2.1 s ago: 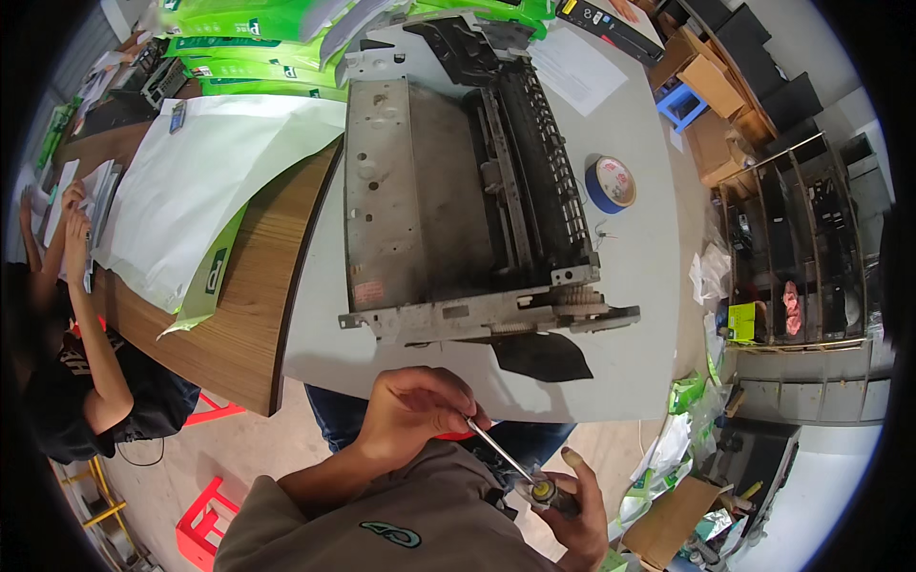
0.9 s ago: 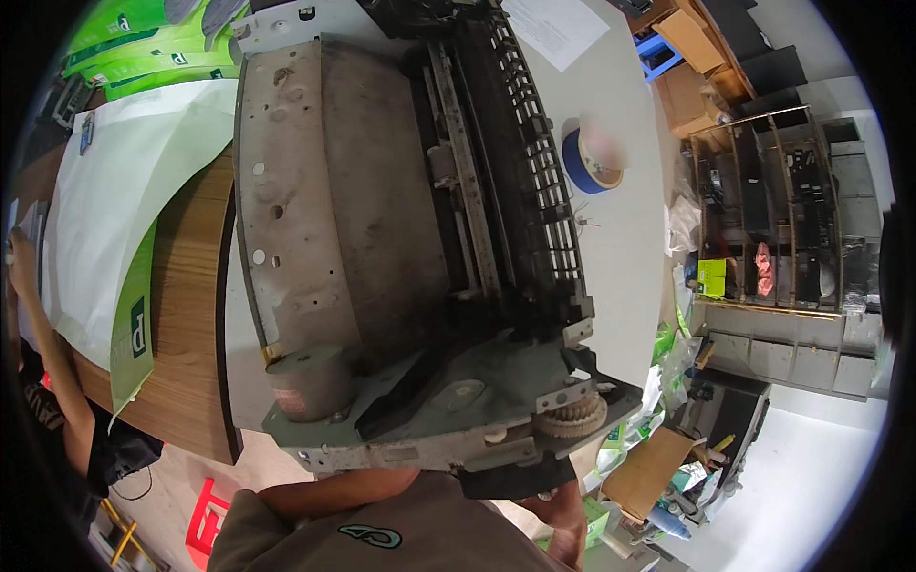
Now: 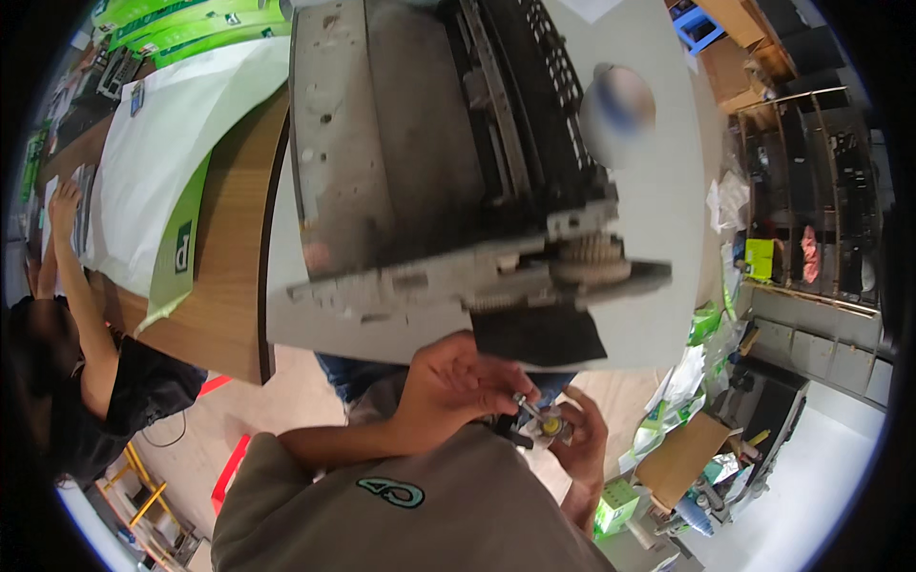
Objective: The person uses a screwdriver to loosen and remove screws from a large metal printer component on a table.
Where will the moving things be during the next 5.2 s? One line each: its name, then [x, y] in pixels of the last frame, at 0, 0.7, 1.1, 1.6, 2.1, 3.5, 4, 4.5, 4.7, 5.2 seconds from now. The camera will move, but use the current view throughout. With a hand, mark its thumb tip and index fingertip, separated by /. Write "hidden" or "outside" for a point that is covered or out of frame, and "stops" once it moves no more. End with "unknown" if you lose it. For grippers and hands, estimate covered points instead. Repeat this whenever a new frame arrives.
long screwdriver with yellow wrapped handle: [547, 422] [585, 442] [583, 447] [578, 458] [577, 483] [563, 474] [583, 460] [628, 430] [650, 438] [653, 417]
large metal printer chassis: [444, 157] [444, 157] [538, 163] [575, 165] [429, 124] [440, 95] [443, 81] [445, 74] [457, 75] [467, 72]
small metal screw: hidden [632, 356] [633, 269] [603, 211] hidden hidden hidden hidden hidden hidden
left hand: [506, 409]/[508, 363] [517, 289]/[510, 241] [497, 293]/[488, 253] [517, 282]/[515, 238] [537, 278]/[541, 234] [509, 272]/[524, 260] [514, 272]/[526, 261] [551, 273]/[554, 261] [592, 279]/[599, 262] [605, 267]/[619, 241]
right hand: [536, 441]/[564, 388] [550, 469]/[608, 409] [549, 476]/[614, 415] [545, 487]/[626, 427] [546, 517]/[635, 450] [630, 517]/[599, 453] [564, 538]/[625, 522] [626, 531]/[670, 491] [644, 531]/[699, 503] [660, 498]/[702, 460]

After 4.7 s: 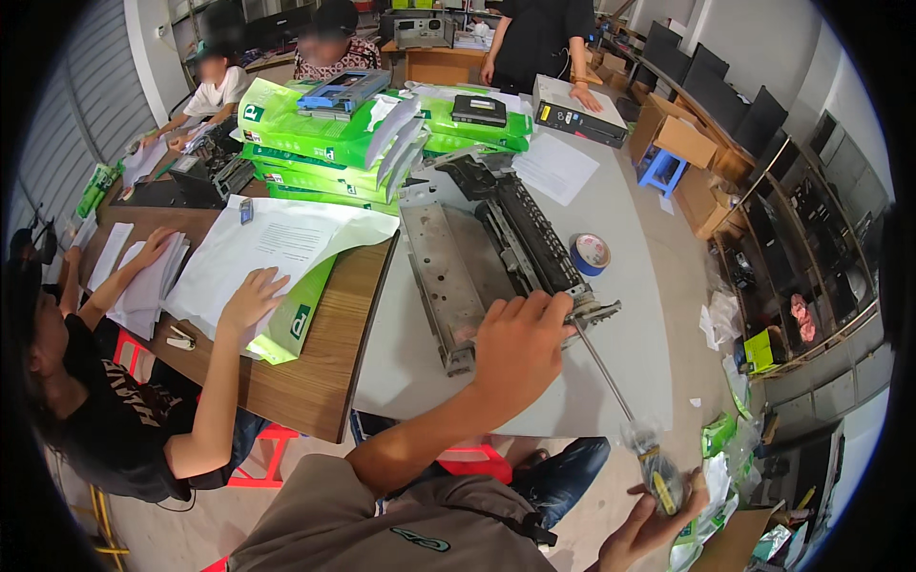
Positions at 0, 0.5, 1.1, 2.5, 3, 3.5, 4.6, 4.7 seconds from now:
large metal printer chassis: [490, 253] [517, 252] [521, 254] [519, 254] [547, 256] [560, 270] [563, 278] [563, 277]
right hand: [660, 490]/[702, 466] [668, 479]/[700, 456] [661, 481]/[688, 454] [661, 478]/[693, 451] [661, 473]/[684, 453] [642, 470]/[668, 449] [636, 478]/[680, 458] [631, 474]/[668, 454]

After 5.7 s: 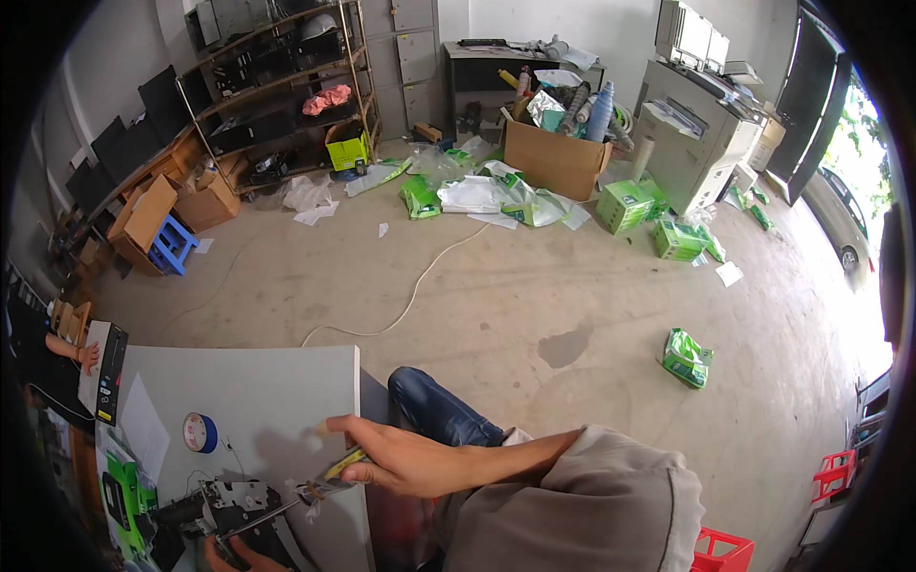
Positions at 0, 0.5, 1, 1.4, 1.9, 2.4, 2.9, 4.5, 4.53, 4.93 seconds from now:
long screwdriver with yellow wrapped handle: [303, 496] [311, 494] [325, 478] [314, 484] [322, 487] [330, 485] [333, 475] [329, 490] stops
large metal printer chassis: [222, 522] [217, 535] stops
right hand: [350, 477]/[326, 428] [365, 476]/[332, 439] [370, 464]/[360, 414] [362, 464]/[344, 414] [364, 458]/[349, 422] [355, 454]/[356, 457] [370, 448]/[368, 443] [355, 460]/[354, 460] [354, 459]/[354, 461] [346, 456]/[349, 467]

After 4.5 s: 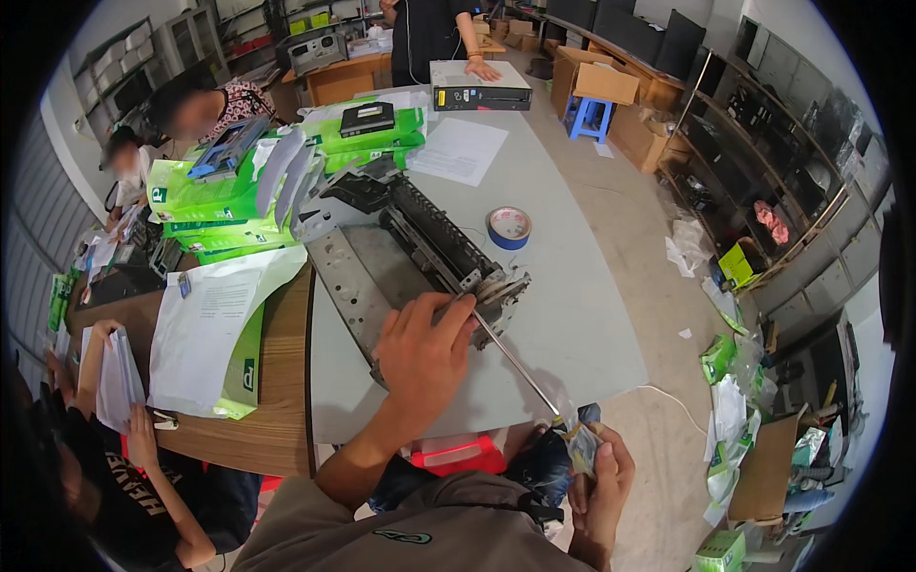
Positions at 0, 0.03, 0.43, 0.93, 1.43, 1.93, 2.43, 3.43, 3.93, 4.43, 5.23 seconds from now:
long screwdriver with yellow wrapped handle: [555, 413] [555, 414] [558, 414] [589, 279] [556, 255] [583, 254] [654, 391] [526, 485] [526, 482] [499, 476] [492, 473]
large metal printer chassis: [401, 257] [401, 257] [403, 256] [402, 255] [399, 256] [400, 261] [412, 289] stops
left hand: [468, 324]/[468, 303] [469, 324]/[468, 304] [470, 321]/[467, 303] [473, 322]/[464, 305] [469, 322]/[462, 304] [477, 322]/[463, 296] [492, 364]/[520, 352] [408, 435]/[424, 434] [404, 444]/[420, 436] [395, 429]/[412, 421] [390, 428]/[405, 419]
right hand: [611, 444]/[591, 432] [611, 442]/[588, 431] [616, 437]/[585, 430] [613, 298]/[622, 288] [570, 263]/[581, 255] [606, 266]/[621, 255] [716, 415]/[715, 375] [571, 503]/[582, 467] [573, 496]/[578, 462] [554, 479]/[533, 476] [531, 504]/[545, 474]

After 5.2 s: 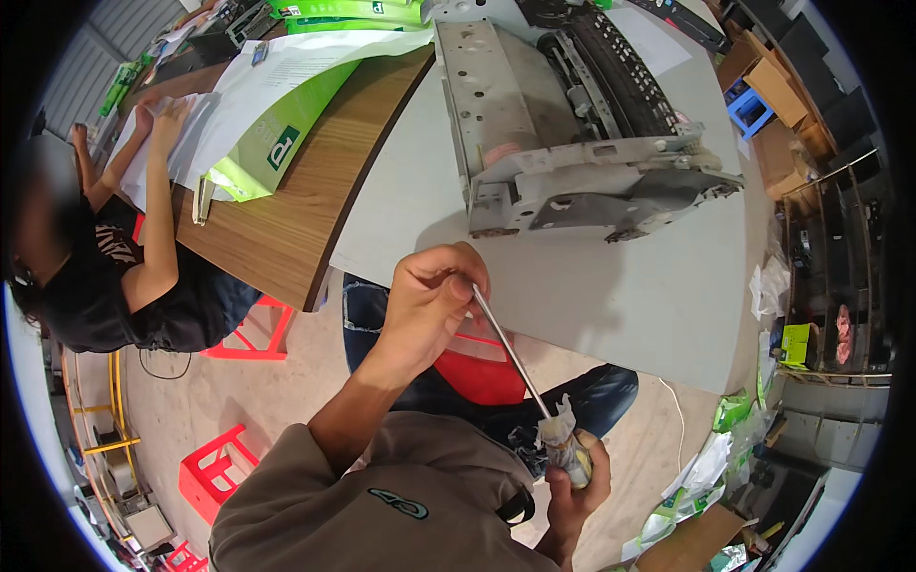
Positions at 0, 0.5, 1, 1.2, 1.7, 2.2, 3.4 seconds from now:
long screwdriver with yellow wrapped handle: [545, 413] [551, 411] [533, 409] [539, 413] [546, 416] [551, 420] [518, 377]
left hand: [457, 284]/[477, 283] [447, 270]/[483, 276] [461, 265]/[486, 267] [449, 258]/[486, 271] [460, 265]/[488, 278] [486, 285]/[478, 283] [486, 232]/[514, 236]
right hand: [549, 467]/[584, 437] [559, 469]/[589, 436] [530, 471]/[561, 436] [537, 471]/[573, 435] [544, 474]/[580, 438] [555, 473]/[582, 441] [524, 435]/[520, 396]

